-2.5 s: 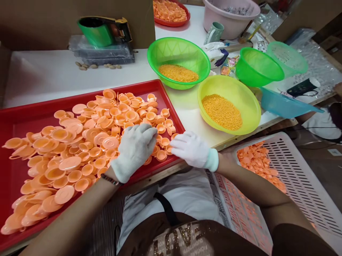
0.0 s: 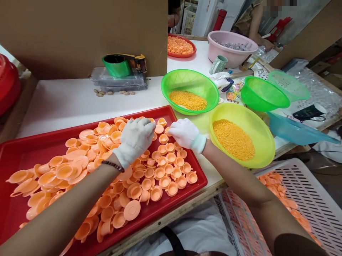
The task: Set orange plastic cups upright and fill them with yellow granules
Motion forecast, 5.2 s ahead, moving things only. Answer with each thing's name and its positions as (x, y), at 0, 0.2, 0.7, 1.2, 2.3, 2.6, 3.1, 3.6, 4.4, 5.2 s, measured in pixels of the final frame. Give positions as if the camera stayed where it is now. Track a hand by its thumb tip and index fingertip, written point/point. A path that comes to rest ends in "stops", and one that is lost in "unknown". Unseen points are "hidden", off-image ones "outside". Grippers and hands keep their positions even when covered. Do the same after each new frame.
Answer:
left hand: (154, 131)/(154, 131) (158, 130)/(157, 129) (152, 118)/(154, 116) (141, 131)/(142, 130) (140, 128)/(140, 129) (141, 134)/(138, 136) (136, 131)/(137, 133) (133, 130)/(131, 131) (119, 134)/(121, 136) (125, 142)/(124, 146)
right hand: (172, 131)/(169, 132) (169, 125)/(164, 124) (163, 126)/(164, 124) (164, 129)/(162, 130) (153, 139)/(154, 141) (152, 129)/(155, 128) (152, 137)/(153, 136) (150, 138)/(150, 141) (142, 137)/(140, 139) (140, 139)/(139, 142)

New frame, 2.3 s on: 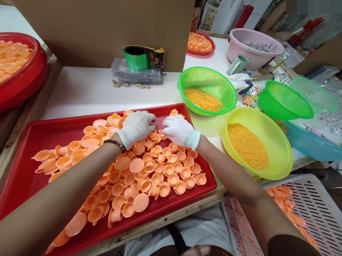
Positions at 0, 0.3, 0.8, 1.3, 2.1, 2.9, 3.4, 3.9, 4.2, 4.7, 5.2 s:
left hand: (154, 122)/(153, 123) (154, 128)/(151, 130) (150, 125)/(150, 127) (147, 124)/(145, 124) (134, 126)/(135, 128) (139, 135)/(137, 138) (135, 140)/(134, 140) (144, 147)/(142, 149) (152, 141)/(156, 143) (135, 156)/(134, 157) (135, 159)/(133, 159)
right hand: (165, 135)/(165, 136) (165, 125)/(168, 124) (165, 132)/(166, 132) (162, 133)/(162, 136) (155, 131)/(152, 133) (153, 133)/(151, 136) (162, 141)/(163, 142) (170, 145)/(169, 147) (158, 156)/(163, 155) (160, 153)/(154, 155) (158, 166)/(154, 165)

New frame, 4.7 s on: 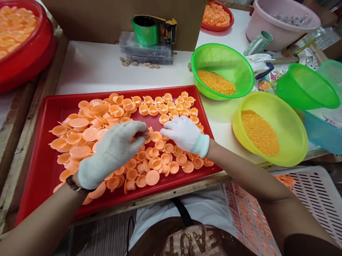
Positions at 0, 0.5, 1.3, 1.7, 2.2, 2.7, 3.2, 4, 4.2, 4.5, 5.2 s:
orange plastic cup: (152, 178) (152, 178) (152, 178) (152, 179) (163, 174) (163, 174) hidden hidden hidden hidden hidden
left hand: (146, 133)/(145, 134) (145, 137)/(143, 138) (152, 148)/(153, 147) (150, 178)/(149, 179) (147, 182)/(149, 183) (142, 181)/(138, 179) (130, 187)/(132, 183) (124, 142)/(127, 136) (108, 133)/(110, 131) (117, 139)/(119, 137) (113, 114)/(113, 103)
right hand: (170, 134)/(164, 136) (168, 145)/(163, 145) (175, 157)/(178, 158) (164, 171)/(169, 173) (179, 174)/(178, 173) (169, 167)/(169, 168) (153, 174)/(153, 172) (145, 132)/(144, 137) (151, 137)/(153, 143) (146, 128)/(141, 131) (136, 118)/(138, 119)

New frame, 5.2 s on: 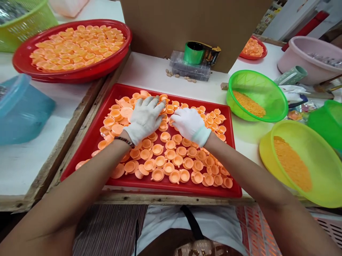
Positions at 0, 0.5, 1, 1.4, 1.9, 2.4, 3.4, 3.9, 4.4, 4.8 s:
left hand: (160, 113)/(160, 104) (147, 107)/(135, 90) (141, 179)/(144, 172) (134, 161)/(136, 159) (117, 164)/(118, 160) (114, 175)/(110, 178) (78, 171)/(81, 168) (112, 174)/(111, 177) (86, 164)/(90, 162) (79, 172)/(86, 173)
right hand: (175, 120)/(174, 121) (177, 128)/(165, 124) (165, 151)/(157, 151) (151, 153)/(144, 154) (154, 149)/(145, 151) (141, 143)/(139, 145) (127, 152)/(120, 156) (112, 153)/(120, 156) (122, 174)/(126, 174) (110, 179)/(108, 176)

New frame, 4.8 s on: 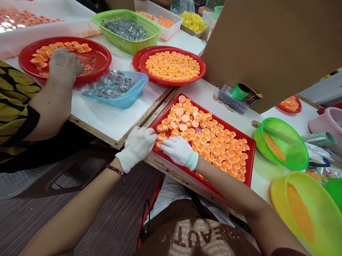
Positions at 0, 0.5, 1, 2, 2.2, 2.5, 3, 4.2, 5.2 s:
left hand: (153, 138)/(153, 140) (155, 140)/(155, 140) (161, 134)/(161, 135) (162, 130)/(159, 134) (167, 119)/(166, 120) (171, 119)/(170, 118) (169, 126)/(168, 125) (184, 143)/(180, 142) (194, 176)/(198, 155)
right hand: (166, 151)/(162, 149) (176, 142)/(172, 141) (174, 135)/(171, 137) (169, 129)/(171, 129) (169, 122)/(172, 124) (196, 125)/(191, 122) (199, 122)/(197, 123) (216, 144)/(215, 145) (237, 178)/(234, 172)

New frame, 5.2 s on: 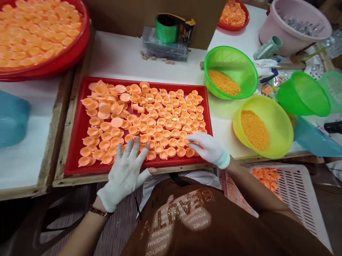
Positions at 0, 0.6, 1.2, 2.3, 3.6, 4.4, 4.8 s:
left hand: (153, 166)/(148, 143) (144, 165)/(137, 149) (128, 162)/(119, 143) (172, 137)/(170, 117) (121, 115)/(109, 98) (112, 110)/(109, 98) (104, 85)/(104, 73)
right hand: (189, 145)/(185, 141) (125, 136)/(122, 139) (129, 135)/(121, 136) (175, 109)/(173, 95) (147, 86)/(143, 87) (132, 94)/(126, 89) (135, 80)/(132, 77)

